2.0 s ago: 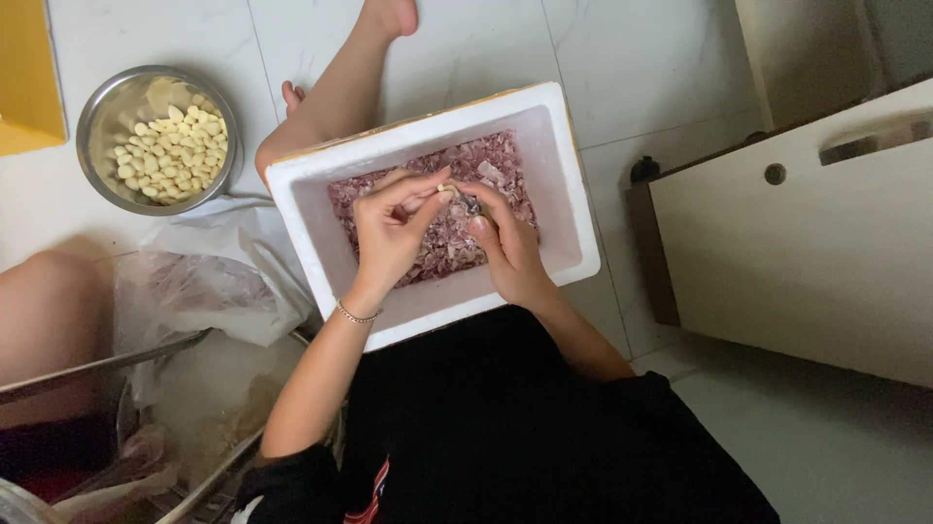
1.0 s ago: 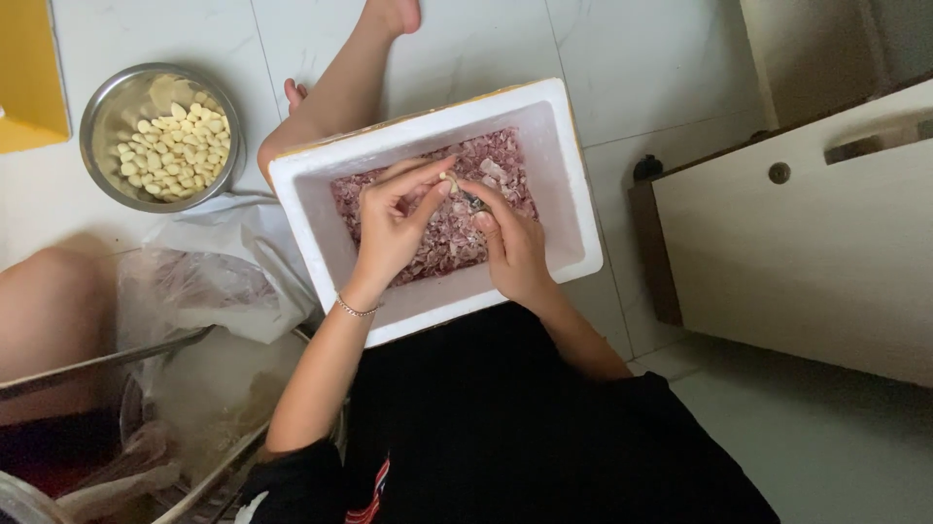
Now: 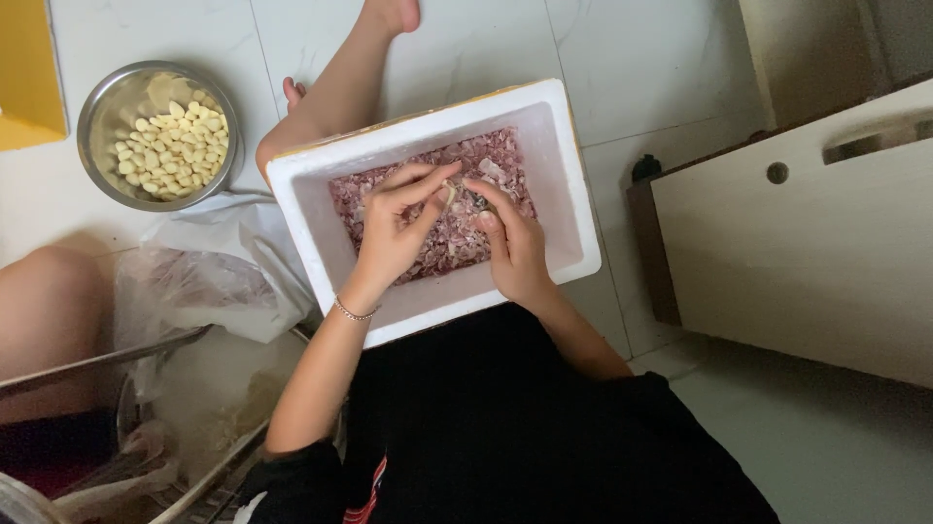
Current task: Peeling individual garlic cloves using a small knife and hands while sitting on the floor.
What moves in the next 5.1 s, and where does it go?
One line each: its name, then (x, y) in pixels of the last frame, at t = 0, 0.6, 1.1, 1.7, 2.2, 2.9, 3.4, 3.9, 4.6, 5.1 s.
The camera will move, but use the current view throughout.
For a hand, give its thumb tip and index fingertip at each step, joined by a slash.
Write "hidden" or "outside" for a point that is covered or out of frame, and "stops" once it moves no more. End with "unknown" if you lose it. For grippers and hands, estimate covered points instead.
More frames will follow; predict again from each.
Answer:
garlic clove: (449, 191) (451, 189) (446, 195) (447, 186) (452, 185) (469, 202) (461, 196) (454, 191) stops
small knife with wooden handle: (483, 204) (477, 212) (483, 206) (492, 214) (501, 211) (505, 217) (492, 213) (480, 214) stops
left hand: (445, 189)/(459, 165) (442, 191)/(455, 167) (436, 190)/(454, 174) (437, 185)/(452, 165) (449, 200)/(455, 168) (475, 206)/(479, 190) (461, 198)/(463, 186) (459, 196)/(457, 184) (461, 194)/(459, 182) (454, 190)/(458, 175)
right hand: (488, 213)/(467, 186) (476, 217)/(460, 177) (484, 213)/(465, 185) (472, 220)/(474, 202) (473, 210)/(476, 199) (481, 217)/(484, 195) (494, 217)/(479, 191) (486, 220)/(466, 194) (487, 217)/(467, 196) (486, 209)/(463, 186)

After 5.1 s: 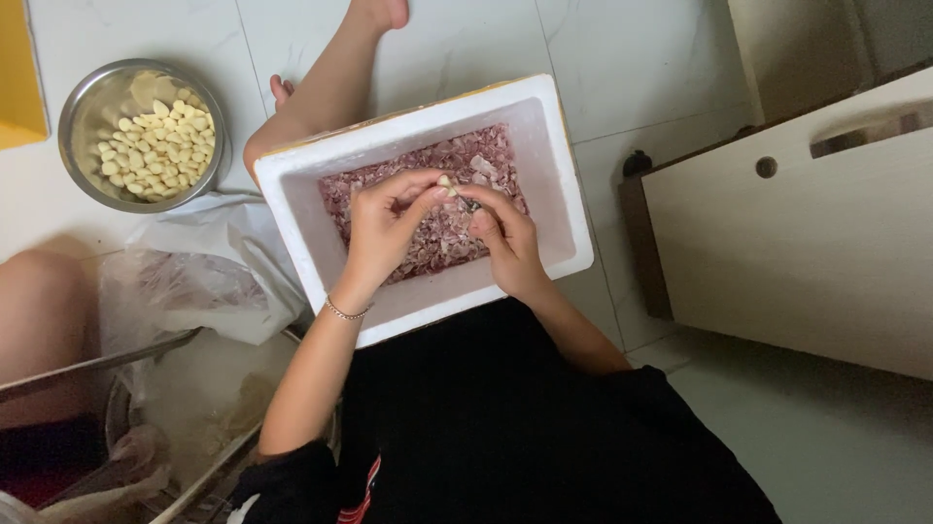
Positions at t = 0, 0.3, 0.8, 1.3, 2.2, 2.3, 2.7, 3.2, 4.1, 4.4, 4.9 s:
small knife with wooden handle: (474, 207) (475, 208) (477, 207) (479, 206) (481, 206) (481, 205) (478, 202) (484, 204) (487, 201) (508, 208) (618, 407)
right hand: (477, 206)/(454, 183) (477, 206)/(453, 182) (482, 210)/(462, 189) (484, 207)/(466, 184) (486, 204)/(468, 179) (486, 203)/(467, 179) (482, 202)/(465, 176) (487, 210)/(472, 177) (493, 205)/(475, 181) (509, 212)/(502, 180) (734, 402)/(739, 415)

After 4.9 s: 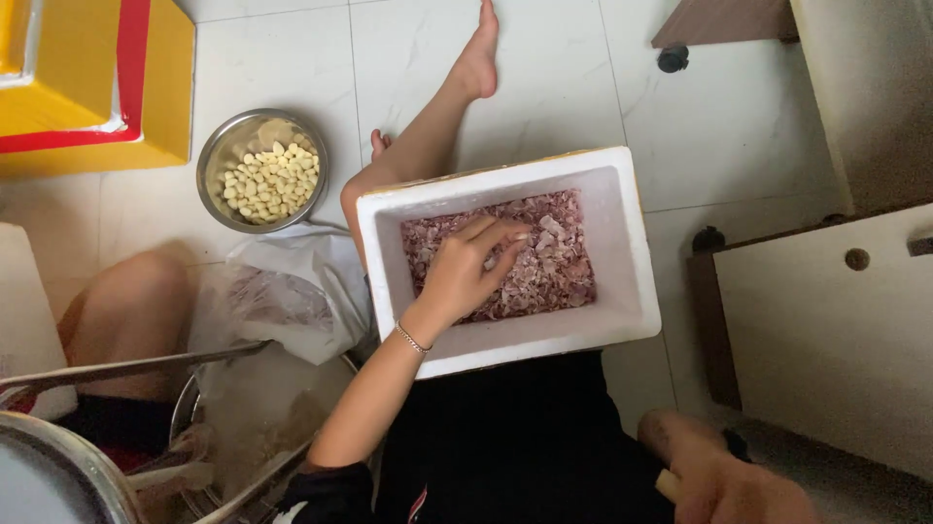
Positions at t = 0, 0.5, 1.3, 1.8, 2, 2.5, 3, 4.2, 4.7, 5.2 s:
small knife with wooden handle: (674, 489) (842, 412) (888, 444) (907, 477) (893, 465) (560, 258) (546, 258) (533, 264) stops
left hand: (521, 245)/(529, 230) (518, 250)/(530, 234) (521, 250)/(532, 236) (524, 252)/(534, 238) (524, 250)/(534, 235) (516, 233)/(526, 215) (517, 235)/(526, 218) (511, 231)/(514, 217) stops
right hand: (810, 509)/(817, 523) (833, 512)/(884, 468) outside outside outside (568, 263)/(566, 222) (553, 259)/(539, 221) (545, 255)/(523, 235) stops

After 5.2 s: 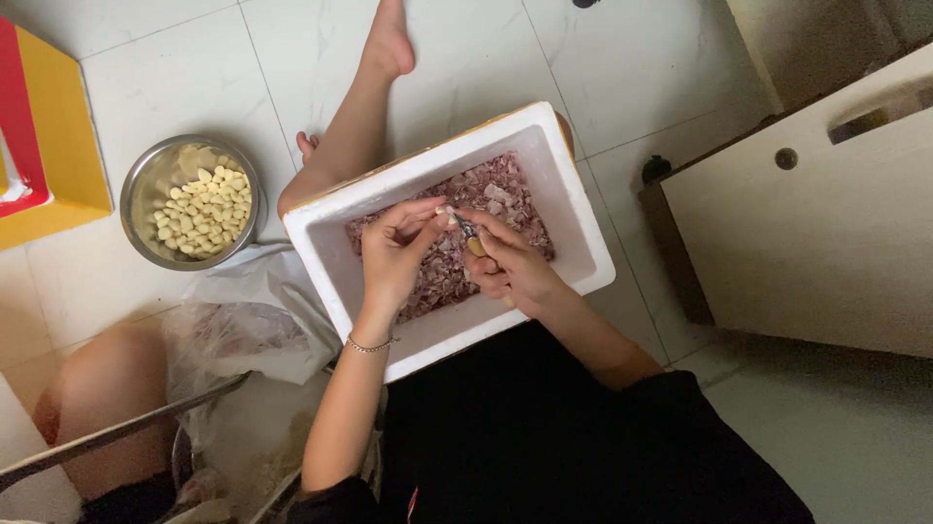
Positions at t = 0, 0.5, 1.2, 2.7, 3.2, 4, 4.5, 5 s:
small knife with wooden handle: (474, 243) (477, 240) (487, 231) (488, 229) (478, 235) stops
left hand: (446, 217)/(441, 198) (444, 217)/(441, 199) (446, 216)/(449, 197) (432, 207)/(440, 175) (445, 216)/(451, 188) (444, 217)/(450, 191) stops
right hand: (480, 232)/(456, 216) (483, 230)/(461, 209) (494, 223)/(476, 197) (489, 235)/(475, 205) (483, 243)/(462, 216) stops

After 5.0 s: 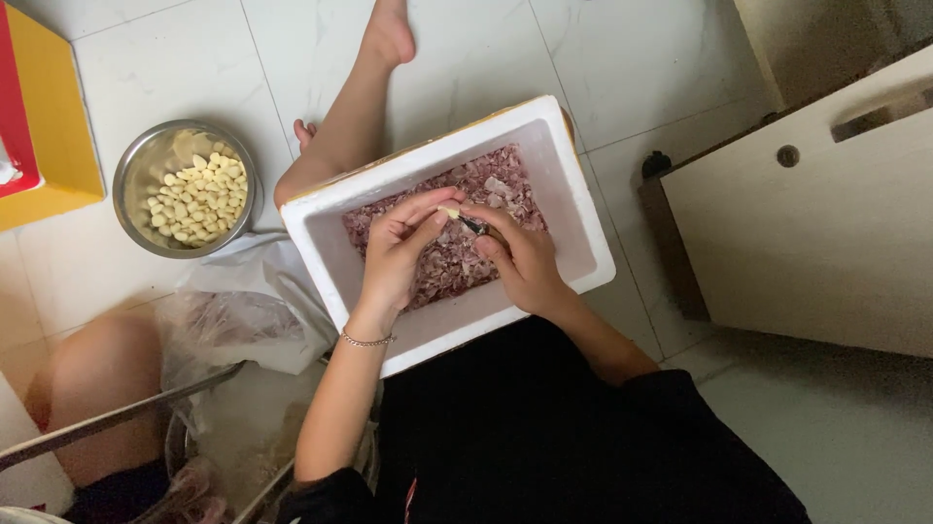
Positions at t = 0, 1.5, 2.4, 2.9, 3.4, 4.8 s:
small knife with wooden handle: (485, 230) (483, 231) (484, 233) (485, 232) (486, 232) (502, 217)
right hand: (485, 236)/(467, 214) (486, 232)/(462, 215) (483, 239)/(468, 206) (485, 239)/(465, 218) (487, 234)/(465, 218) (481, 224)/(484, 198)

